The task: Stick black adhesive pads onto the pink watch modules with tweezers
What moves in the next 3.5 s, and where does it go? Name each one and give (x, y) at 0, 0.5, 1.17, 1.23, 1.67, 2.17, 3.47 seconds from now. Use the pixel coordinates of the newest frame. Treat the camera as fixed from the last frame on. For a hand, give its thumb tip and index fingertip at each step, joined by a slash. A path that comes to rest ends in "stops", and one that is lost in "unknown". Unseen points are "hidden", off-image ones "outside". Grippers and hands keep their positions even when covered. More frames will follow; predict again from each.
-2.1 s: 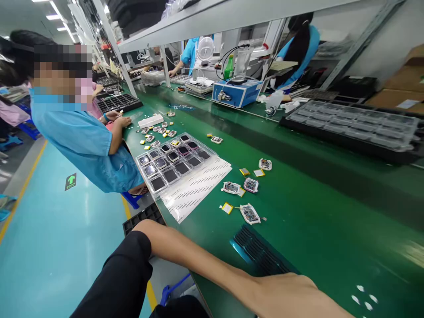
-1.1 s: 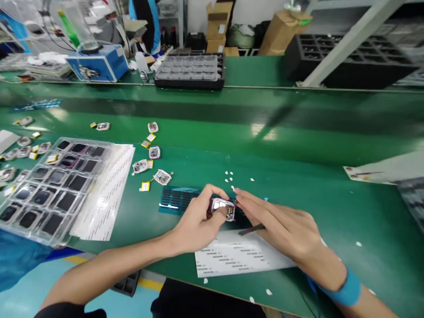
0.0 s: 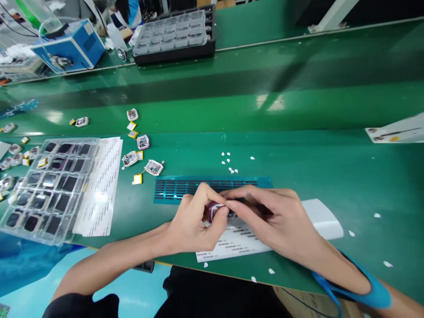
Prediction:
pink watch module with battery: (216, 211) hidden hidden hidden hidden (218, 193) (239, 209)
metal tweezers: (293, 222) (341, 215) (320, 224) (316, 226) (321, 230) (284, 181) (369, 195)
left hand: (226, 209)/(220, 208) (261, 270)/(255, 272) (246, 247)/(241, 251) (247, 246)/(241, 249) (249, 243)/(242, 242) (228, 199)/(235, 186) (239, 211)/(256, 203)
right hand: (226, 200)/(221, 201) (336, 193)/(304, 221) (298, 217)/(295, 240) (297, 218)/(294, 240) (300, 221)/(291, 236) (261, 170)/(249, 191) (318, 186)/(303, 196)

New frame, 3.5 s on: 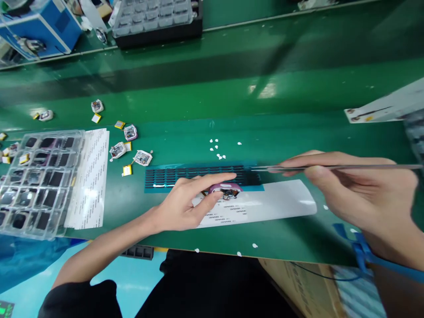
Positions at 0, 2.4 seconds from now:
pink watch module with battery: (223, 191) (179, 154)
metal tweezers: (335, 167) (232, 202)
left hand: (222, 192)/(238, 184) (189, 151)/(175, 159)
right hand: (294, 164)/(280, 174) (241, 197)/(213, 182)

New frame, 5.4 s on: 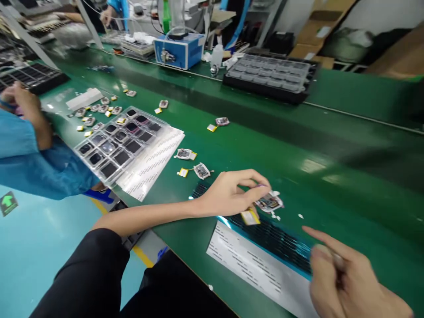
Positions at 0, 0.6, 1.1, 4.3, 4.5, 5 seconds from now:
pink watch module with battery: (268, 202) (270, 227) (280, 223) (268, 206) stops
metal tweezers: (335, 258) (300, 251) hidden hidden hidden (311, 290)
left hand: (275, 190)/(267, 188) (271, 230)/(278, 230) (272, 225)/(275, 222) (278, 214)/(267, 211) (276, 214)/(269, 211) (272, 217)/(270, 215)
right hand: (313, 242)/(315, 219) (283, 230)/(276, 225) (281, 231)/(280, 224) unknown

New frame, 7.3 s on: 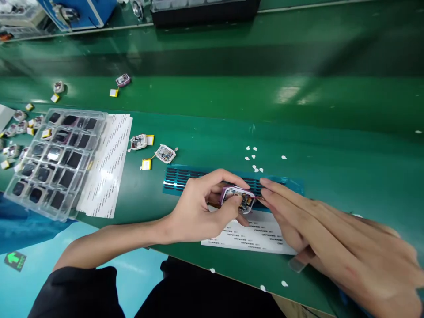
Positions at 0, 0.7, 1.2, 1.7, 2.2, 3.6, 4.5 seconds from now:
pink watch module with battery: (237, 199) (235, 209) (242, 213) hidden hidden (251, 206) (270, 223)
metal tweezers: (303, 259) (282, 268) (321, 231) (410, 270) (368, 233) (351, 214) outside
left hand: (248, 203)/(249, 191) (249, 208)/(241, 209) (259, 224)/(250, 211) (256, 233)/(257, 235) (261, 241)/(257, 241) (257, 223)/(266, 194) (273, 227)/(293, 224)
right hand: (264, 226)/(261, 195) (263, 223)/(257, 196) (260, 205)/(250, 209) (408, 239)/(322, 239) (326, 213)/(318, 245) (302, 200)/(276, 212) (372, 213)/(343, 213)

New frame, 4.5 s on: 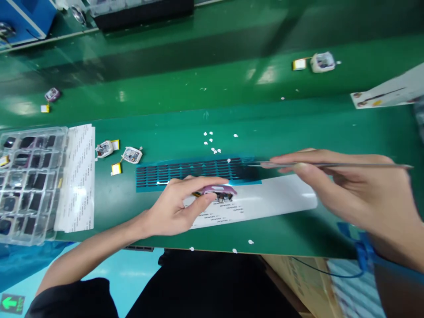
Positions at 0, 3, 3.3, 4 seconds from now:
pink watch module with battery: (217, 193) (171, 162) (173, 158) (135, 104)
metal tweezers: (329, 165) (214, 210) (223, 200) (220, 208)
left hand: (218, 195)/(234, 188) (178, 161)/(164, 173) (178, 157)/(174, 149) (134, 115)/(137, 105)
right hand: (285, 164)/(267, 170) (219, 189)/(179, 182) (218, 183)/(188, 171) (221, 186)/(183, 184)

